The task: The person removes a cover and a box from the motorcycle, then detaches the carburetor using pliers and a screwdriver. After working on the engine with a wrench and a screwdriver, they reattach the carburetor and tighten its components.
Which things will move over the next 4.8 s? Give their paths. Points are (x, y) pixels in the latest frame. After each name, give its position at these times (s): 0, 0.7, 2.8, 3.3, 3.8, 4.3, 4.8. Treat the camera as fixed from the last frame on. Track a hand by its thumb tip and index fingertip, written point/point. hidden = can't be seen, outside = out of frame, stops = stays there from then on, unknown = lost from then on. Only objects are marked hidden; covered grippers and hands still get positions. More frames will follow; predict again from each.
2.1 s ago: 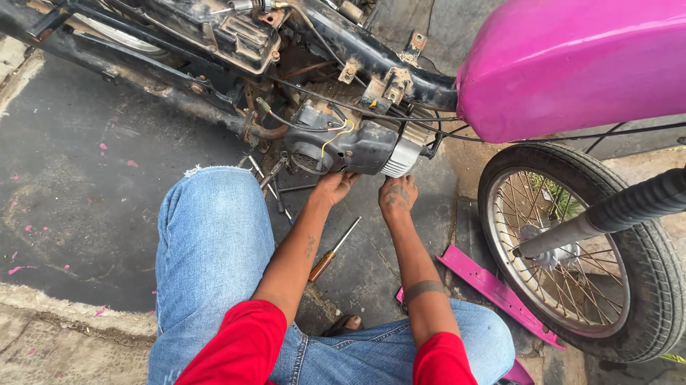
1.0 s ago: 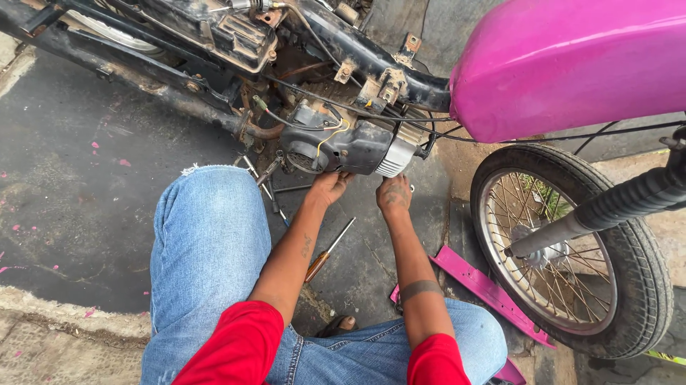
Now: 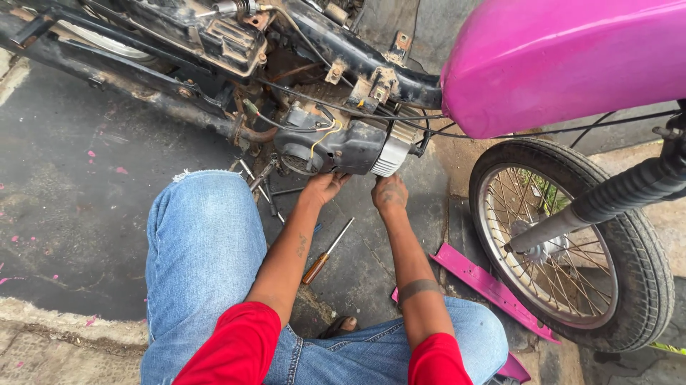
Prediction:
silver double-ended ring wrench: (349, 201) (346, 201) (368, 213) (383, 223) (403, 158) (395, 167) (395, 167)
left hand: (339, 158)/(341, 157) (339, 161)/(341, 158) (348, 151)/(356, 150) (350, 151)/(354, 152) (348, 149)/(350, 149) stops
right hand: (378, 183)/(377, 179) (338, 203)/(345, 205) (377, 223)/(380, 220) (375, 223)/(382, 222) (392, 167)/(401, 157) (380, 162)/(386, 123) (379, 161)/(386, 121)

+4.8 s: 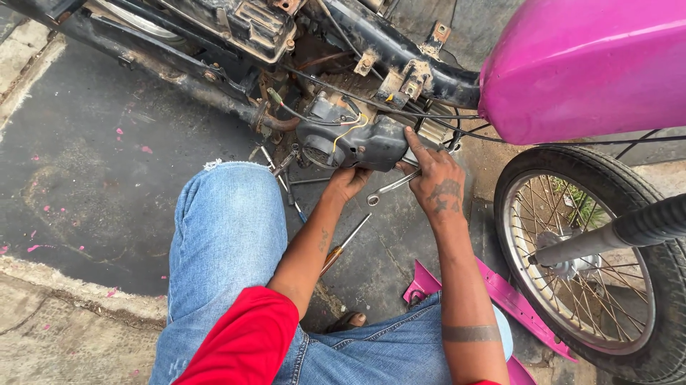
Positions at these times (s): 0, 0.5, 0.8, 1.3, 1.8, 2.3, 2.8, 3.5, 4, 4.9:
silver double-ended ring wrench: (413, 175) (439, 183) (408, 181) (405, 172) (409, 170) (412, 169) (411, 169) (409, 168) (410, 168) (415, 190)
left hand: (361, 149)/(364, 147) (361, 143)/(364, 142) (359, 143)/(362, 142) (361, 147)/(364, 146) (359, 143)/(364, 142) (364, 143)/(368, 143) (362, 142)/(363, 140) (363, 145)/(366, 144) (361, 146)/(364, 146) (344, 127)/(361, 119)
right hand: (396, 167)/(406, 127) (442, 164)/(422, 169) (411, 166)/(397, 158) (415, 152)/(400, 144) (414, 151)/(400, 147) (415, 151)/(402, 150) (414, 152)/(402, 152) (412, 152)/(400, 152) (413, 153)/(401, 153) (389, 170)/(392, 159)

